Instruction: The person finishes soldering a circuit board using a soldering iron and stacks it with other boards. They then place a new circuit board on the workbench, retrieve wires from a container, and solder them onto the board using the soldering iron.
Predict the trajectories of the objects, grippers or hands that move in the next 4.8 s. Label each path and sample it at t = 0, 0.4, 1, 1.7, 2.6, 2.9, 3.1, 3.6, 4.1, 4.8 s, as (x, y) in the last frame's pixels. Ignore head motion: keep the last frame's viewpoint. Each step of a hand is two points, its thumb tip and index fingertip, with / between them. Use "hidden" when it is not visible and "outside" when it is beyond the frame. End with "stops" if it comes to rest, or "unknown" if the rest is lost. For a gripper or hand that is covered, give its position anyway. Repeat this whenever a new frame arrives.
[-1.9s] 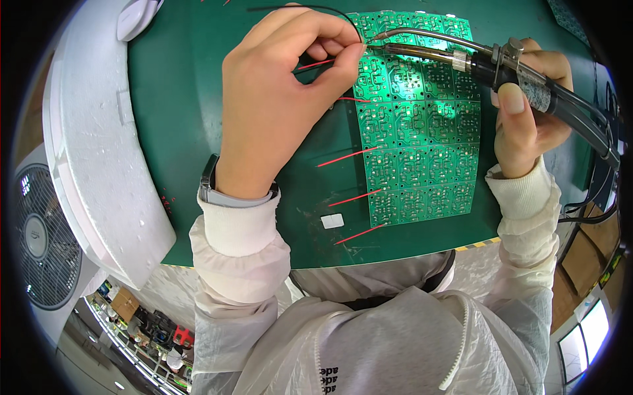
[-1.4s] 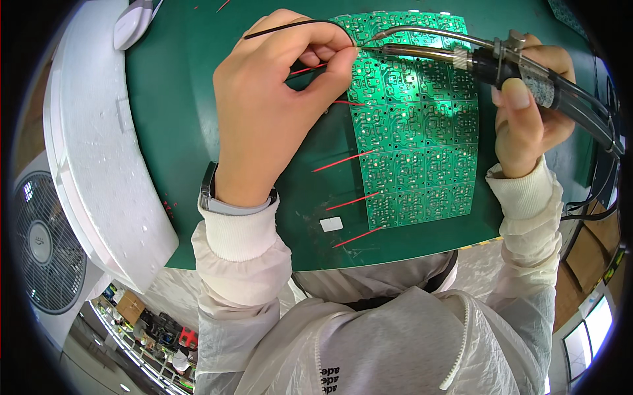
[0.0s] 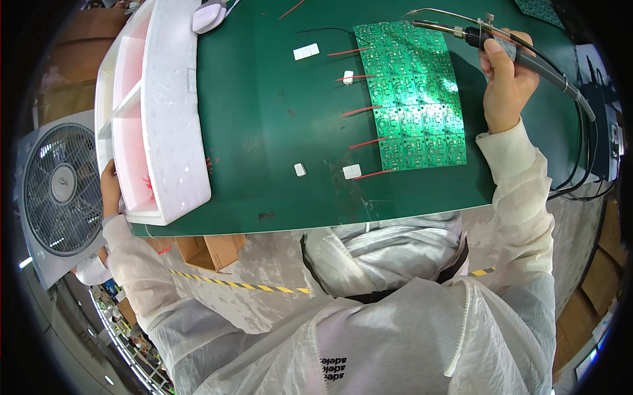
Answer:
soldering iron with solder feed tube: (481, 39) (477, 39) (485, 29) (481, 41) (463, 82) (461, 82) (462, 83) (461, 85) (459, 85) (457, 90)
left hand: (121, 168)/(121, 158) (103, 174)/(104, 171) (345, 79)/(349, 76) (351, 63)/(346, 59) (360, 80)/(362, 74) (359, 80)/(361, 74) (360, 80)/(361, 73) (360, 80)/(362, 74) (364, 81)/(364, 75) (356, 79)/(362, 73)
right hand: (489, 42)/(493, 37) (486, 40)/(490, 36) (494, 30)/(495, 29) (493, 45)/(495, 40) (472, 90)/(483, 70) (468, 90)/(480, 69) (468, 91)/(481, 69) (465, 96)/(481, 76) (462, 96)/(481, 76) (459, 101)/(481, 79)

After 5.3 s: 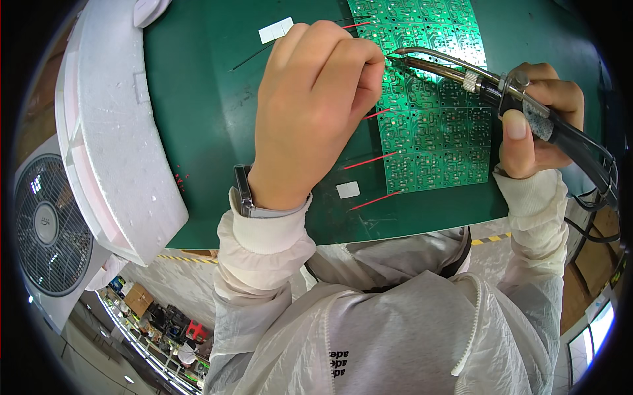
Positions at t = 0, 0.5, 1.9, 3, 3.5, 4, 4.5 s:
soldering iron with solder feed tube: (500, 96) (523, 78) (552, 36) (530, 33) (557, 44) (554, 40) (541, 35)
thin black wire: (254, 55) (254, 55) (301, 44) stops
left hand: (354, 59)/(366, 57) (359, 64)/(358, 57) (61, 215)/(55, 208) (88, 168)/(89, 164) (92, 167)/(91, 164) (83, 169)/(83, 166) (60, 209)/(59, 202)
right hand: (504, 118)/(530, 86) (540, 98)/(547, 72) (548, 43)/(559, 42) (523, 39)/(538, 39) (560, 59)/(558, 50) (557, 55)/(555, 45) (548, 56)/(550, 47)

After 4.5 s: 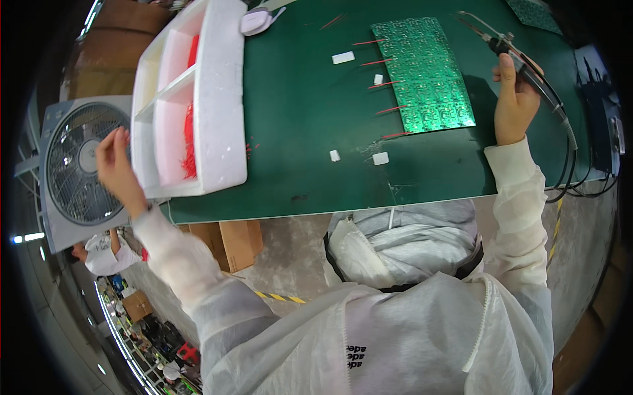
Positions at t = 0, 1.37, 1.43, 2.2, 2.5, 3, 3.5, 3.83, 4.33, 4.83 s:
soldering iron with solder feed tube: (502, 48) (480, 83) (479, 83) (479, 85) stops
left hand: (126, 132)/(127, 128) (395, 74)/(401, 67) (398, 80)/(406, 72) (399, 82)/(411, 74) (398, 83)/(402, 74) stops
right hand: (507, 59)/(513, 56) (484, 86)/(496, 71) (483, 85)/(495, 70) (482, 90)/(495, 74) (481, 92)/(495, 74) (482, 90)/(494, 75) (480, 88)/(492, 74) (481, 90)/(494, 73) (485, 92)/(496, 74) (478, 91)/(492, 75)

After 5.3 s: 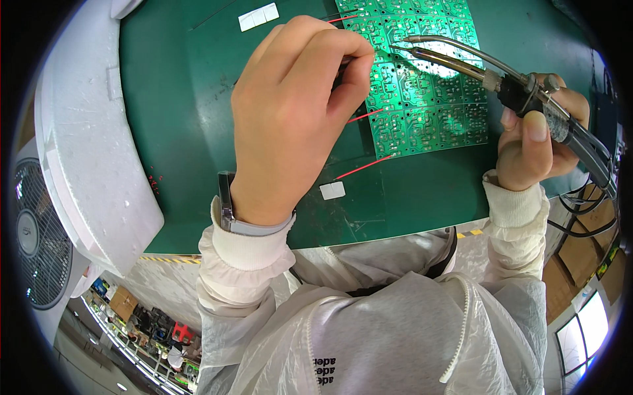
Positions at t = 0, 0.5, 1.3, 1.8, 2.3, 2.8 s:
soldering iron with solder feed tube: (518, 96) (536, 57) (528, 48) (537, 55) (534, 59) (524, 65)
green circuit board panel: (421, 49) (420, 44) (425, 22) stops
thin black wire: (346, 58) (284, 26) stops
left hand: (348, 58)/(353, 50) (418, 138)/(436, 117) (75, 179)/(75, 168) (75, 169)/(74, 159) (57, 183)/(60, 178) (102, 169)/(112, 139)
right hand: (532, 110)/(544, 86) (544, 74)/(555, 65) (523, 60)/(548, 56) (529, 72)/(557, 67) (528, 79)/(556, 70) (519, 83)/(551, 76)

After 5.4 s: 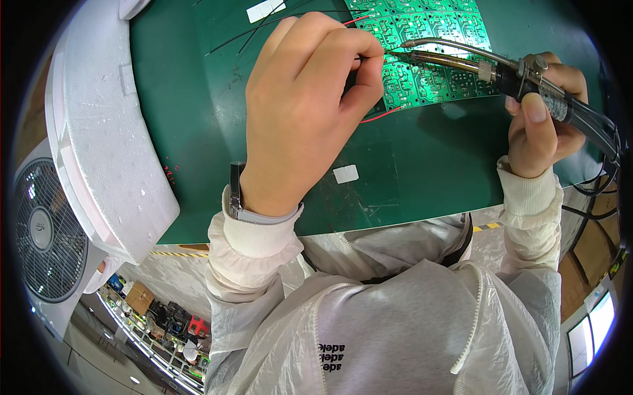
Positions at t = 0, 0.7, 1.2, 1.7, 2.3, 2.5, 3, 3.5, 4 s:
soldering iron with solder feed tube: (515, 81) (510, 82) (510, 80) (509, 84) (525, 85) (554, 54) (502, 4) (526, 24) (524, 55)
thin black wire: hidden (355, 56) (358, 55) (363, 58) (365, 58) (360, 55) (289, 47) stops
right hand: (532, 102)/(538, 67) (522, 108)/(540, 70) (521, 102)/(538, 63) (522, 108)/(540, 70) (540, 109)/(548, 74) (569, 82)/(577, 61) (515, 26)/(518, 18) (523, 38)/(540, 36) (530, 70)/(543, 59)

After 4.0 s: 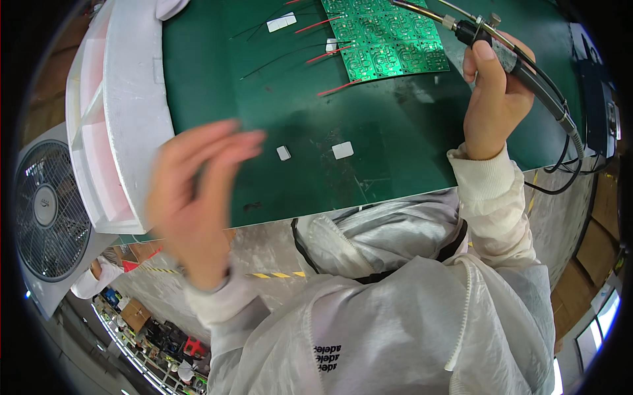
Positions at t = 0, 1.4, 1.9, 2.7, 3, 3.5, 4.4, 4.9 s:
soldering iron with solder feed tube: (473, 35) (461, 93) (460, 91) (454, 94) stops
thin black wire: hidden (324, 90) (325, 88) (328, 85) (326, 86) (326, 85) (332, 85) (337, 89)
left hand: (233, 142)/(229, 130) (329, 89)/(332, 78) unknown
right hand: (480, 45)/(491, 35) (468, 101)/(486, 74) (468, 101)/(484, 76) (459, 108)/(480, 70) stops

